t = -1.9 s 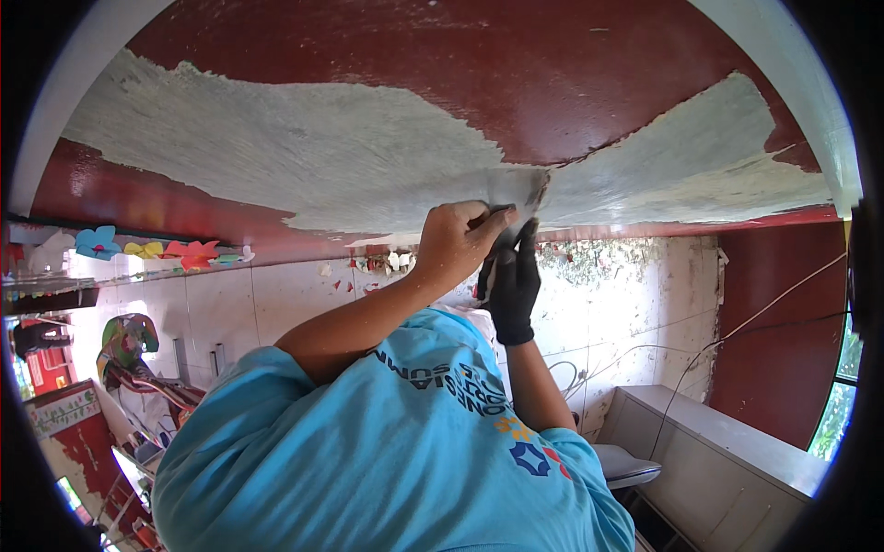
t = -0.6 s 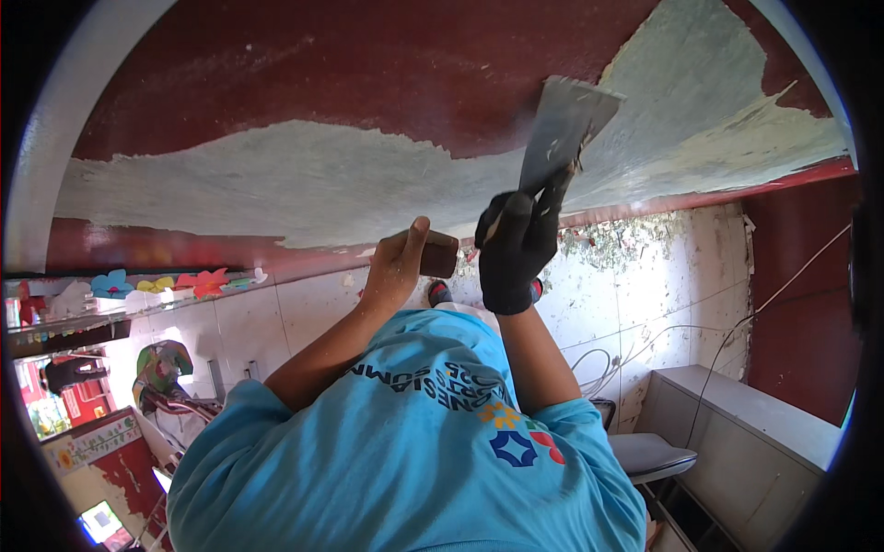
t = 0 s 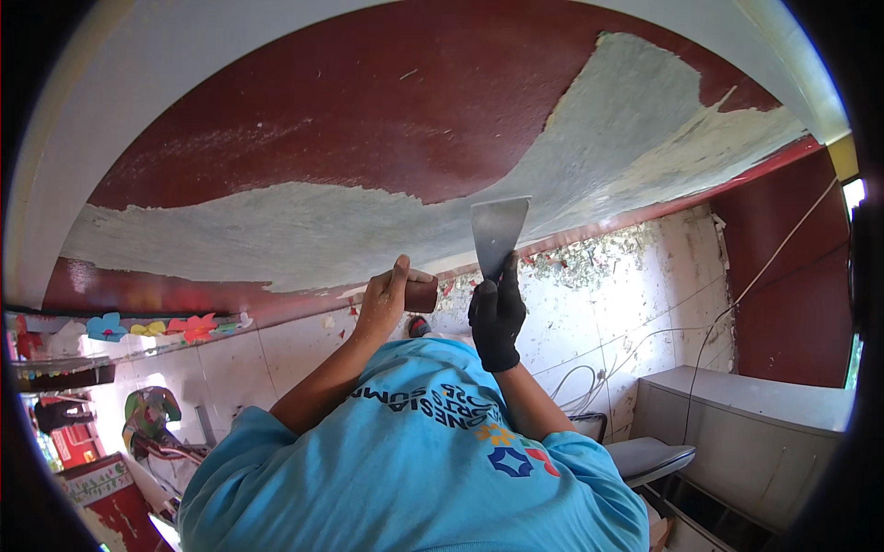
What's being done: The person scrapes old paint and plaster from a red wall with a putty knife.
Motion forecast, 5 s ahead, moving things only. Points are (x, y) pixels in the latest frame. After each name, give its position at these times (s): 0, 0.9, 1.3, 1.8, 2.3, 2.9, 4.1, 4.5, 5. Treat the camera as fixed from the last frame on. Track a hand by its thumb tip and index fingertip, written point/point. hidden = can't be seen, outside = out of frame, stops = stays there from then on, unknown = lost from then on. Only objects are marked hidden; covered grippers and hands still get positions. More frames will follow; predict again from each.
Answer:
metal putty knife: (493, 255) (584, 209) (559, 337) (588, 222) (604, 203) (635, 193) (634, 198) (629, 183) (611, 187)
folded brown sandpaper: (418, 294) (405, 299) (407, 307) (457, 287) (583, 208) hidden hidden hidden (600, 212)
left hand: (405, 256)/(427, 283) (392, 266)/(413, 288) (409, 285)/(410, 293) (464, 272)/(463, 277) (617, 210)/(595, 205) (651, 182)/(625, 205) (656, 173)/(627, 204) (651, 171)/(625, 191) (605, 168)/(599, 216)
right hand: (489, 283)/(507, 253) (560, 248)/(590, 216) (547, 343)/(552, 333) (573, 266)/(599, 232) (602, 244)/(603, 201) (621, 241)/(632, 201) (625, 251)/(633, 208) (605, 249)/(617, 201) (606, 261)/(633, 187)

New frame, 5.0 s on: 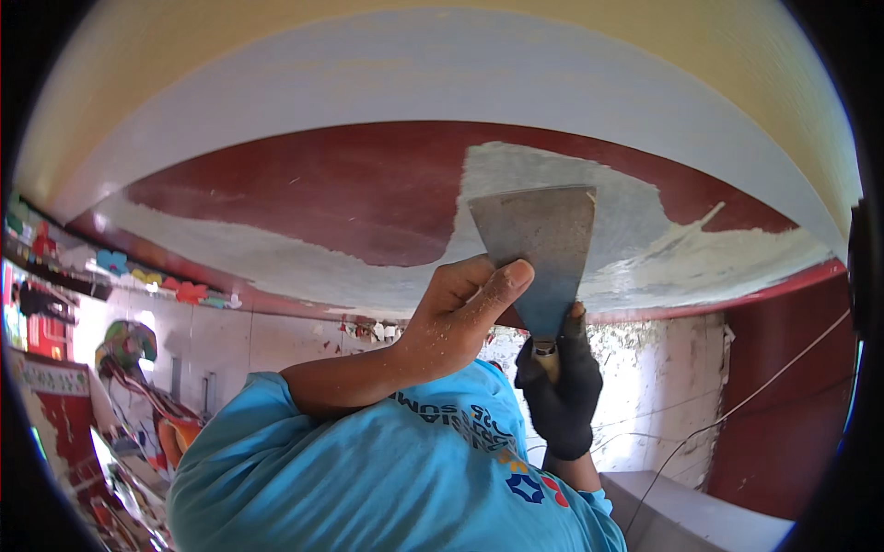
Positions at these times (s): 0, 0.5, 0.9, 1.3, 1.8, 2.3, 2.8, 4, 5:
metal putty knife: (544, 290) (556, 303) (562, 292) (553, 287) (550, 289) (559, 300) (540, 289) (495, 311) (476, 307)
folded brown sandpaper: (508, 315) (529, 324) (529, 310) (522, 310) (527, 317) (533, 322) (511, 311) (472, 333) hidden
left hand: (521, 272)/(515, 317) (504, 274)/(555, 284) (499, 268)/(543, 259) (491, 261)/(534, 259) (500, 273)/(548, 271) (502, 272)/(546, 274) (489, 272)/(531, 282) (463, 290)/(488, 296) (452, 290)/(470, 298)
right hand: (531, 360)/(576, 294) (582, 388)/(581, 313) (605, 364)/(586, 306) (587, 348)/(578, 300) (590, 350)/(576, 302) (594, 363)/(572, 314) (574, 349)/(561, 308) (512, 354)/(509, 322) (485, 342)/(487, 306)

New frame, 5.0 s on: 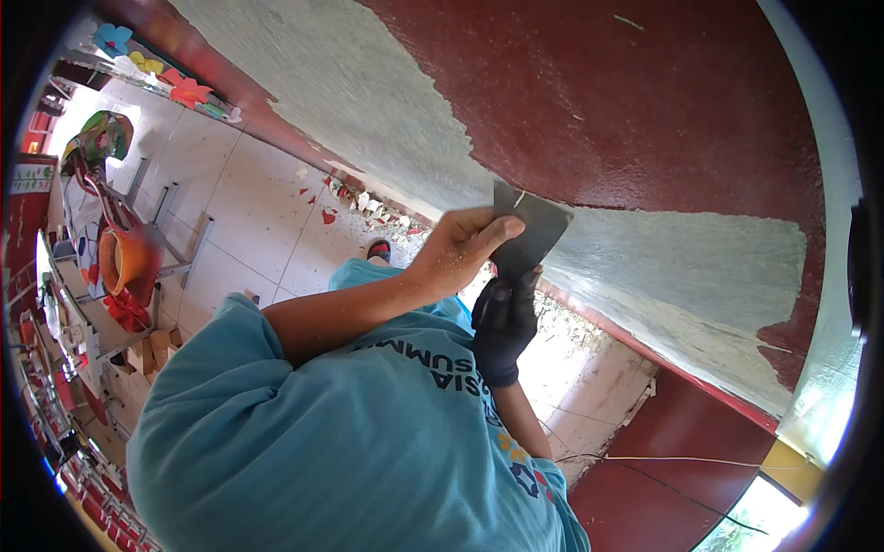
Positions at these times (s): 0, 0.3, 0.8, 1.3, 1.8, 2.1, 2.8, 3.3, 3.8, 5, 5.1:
metal putty knife: (519, 251) (500, 242) (465, 232) (440, 209) (411, 203) (415, 188) (405, 177) (423, 180) (437, 182) (469, 190) (472, 193)
left hand: (515, 225)/(520, 240) (502, 220)/(497, 234) (473, 207)/(467, 214) (451, 179)/(442, 187) (431, 188)/(408, 197) (422, 189)/(383, 196) (405, 199)/(377, 190) (415, 199)/(377, 187) (430, 205)/(384, 185) (461, 209)/(413, 196) (461, 213)/(412, 201)
right hand: (503, 288)/(525, 255) (481, 275)/(485, 250) (447, 261)/(473, 231) (422, 234)/(461, 207) (371, 243)/(407, 218) (370, 220)/(410, 202) (362, 206)/(406, 196) (364, 206)/(408, 194) (382, 212)/(410, 192) (428, 217)/(463, 208) (427, 221)/(461, 210)

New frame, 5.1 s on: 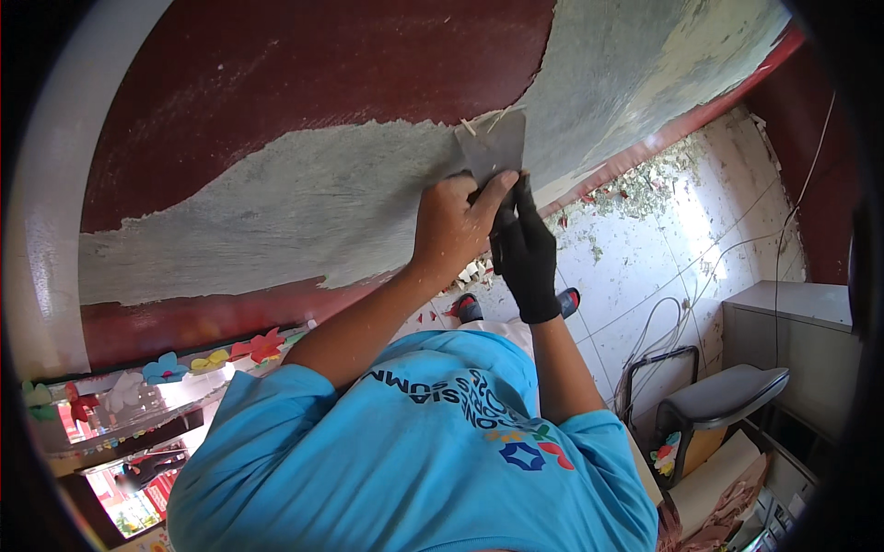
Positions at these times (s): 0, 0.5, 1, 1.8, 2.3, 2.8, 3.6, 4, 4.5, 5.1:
metal putty knife: (499, 168) (519, 193) (552, 170) (551, 157) (484, 145) (560, 225) (562, 219) (588, 149) (598, 134) (612, 125)
folded brown sandpaper: hidden (523, 232) (536, 221) (557, 203) (526, 226) (529, 232) (535, 245) (573, 184) (589, 166) (606, 158)
left hand: (509, 184)/(478, 221) (529, 188)/(517, 224) (558, 153)/(561, 178) (538, 176)/(552, 187) (517, 199)/(522, 209) (462, 279)/(451, 278) (533, 207)/(549, 214) (558, 147)/(577, 157) (557, 121)/(591, 130) (569, 114)/(605, 117)
right hand: (503, 221)/(511, 188) (530, 238)/(542, 197) (566, 204)/(567, 163) (574, 195)/(563, 160) (539, 174)/(513, 160) (588, 254)/(565, 215) (591, 283)/(577, 245) (629, 207)/(608, 160) (641, 183)/(618, 151) (656, 175)/(641, 153)

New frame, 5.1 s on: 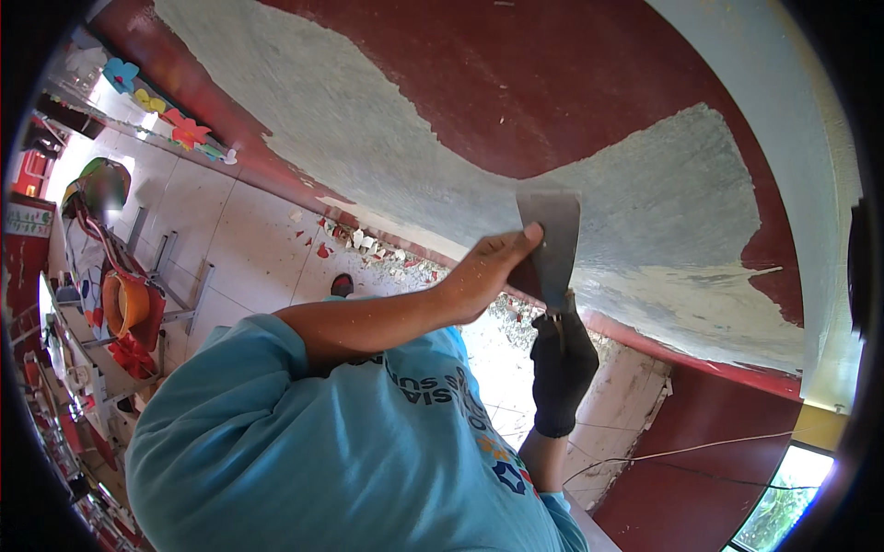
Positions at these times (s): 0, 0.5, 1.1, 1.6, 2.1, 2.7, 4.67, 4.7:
metal putty knife: (554, 265) (567, 326) (545, 265) (541, 259) (503, 276) (527, 247) (547, 268) (546, 256)
folded brown sandpaper: (524, 276) (503, 290) (469, 268) (470, 264) (462, 256) (490, 255) (517, 272) (517, 260)
left hand: (535, 226)/(556, 256) (487, 226)/(519, 275) (470, 227)/(481, 256) (467, 223)/(479, 245) (460, 221)/(474, 241) (503, 228)/(497, 245) (523, 230)/(535, 253) (523, 226)/(535, 249)
right hand: (543, 324)/(551, 302) (540, 358)/(563, 332) (511, 308)/(571, 269) (513, 304)/(539, 273) (504, 316)/(523, 275) (526, 298)/(538, 271) (541, 320)/(554, 291) (544, 317)/(556, 288)

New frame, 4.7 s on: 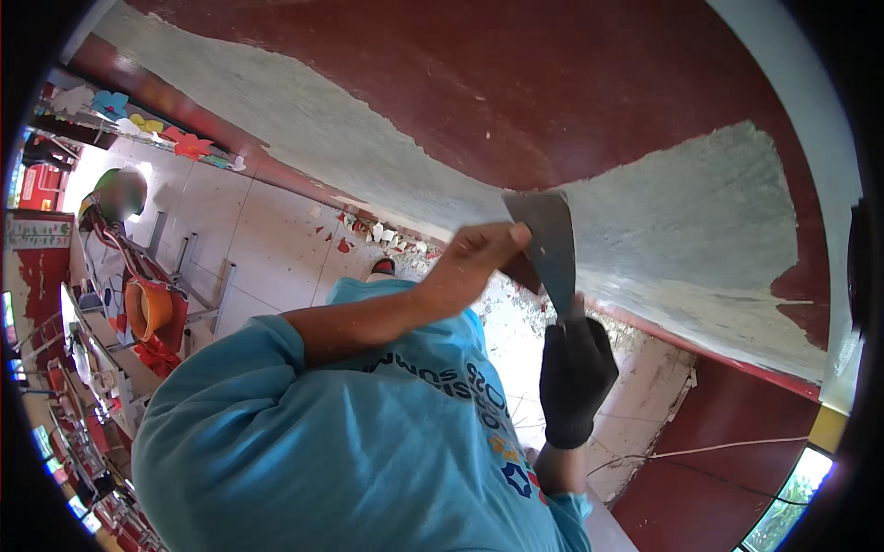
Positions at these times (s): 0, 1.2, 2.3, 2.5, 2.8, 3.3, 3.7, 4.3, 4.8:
metal putty knife: (555, 265) (568, 265) (602, 258) (615, 265) (621, 264) (637, 266) (636, 257) (679, 291) (595, 272)
folded brown sandpaper: (522, 270) (537, 274) (555, 289) (563, 289) (580, 304) (587, 296) (582, 313) (570, 328) (548, 294)
left hand: (527, 234)/(544, 257) (525, 225)/(555, 258) (545, 226)/(577, 274) (556, 223)/(583, 272) (577, 230)/(605, 281) (575, 222)/(610, 273) (566, 241)/(606, 299) (586, 284)/(598, 311) (550, 241)/(574, 281)
right hand: (554, 328)/(566, 299) (571, 345)/(582, 316) (610, 345)/(633, 301) (612, 350)/(633, 306) (623, 357)/(644, 323) (639, 361)/(674, 314) (642, 358)/(674, 308) (669, 390)/(692, 337) (595, 354)/(613, 310)

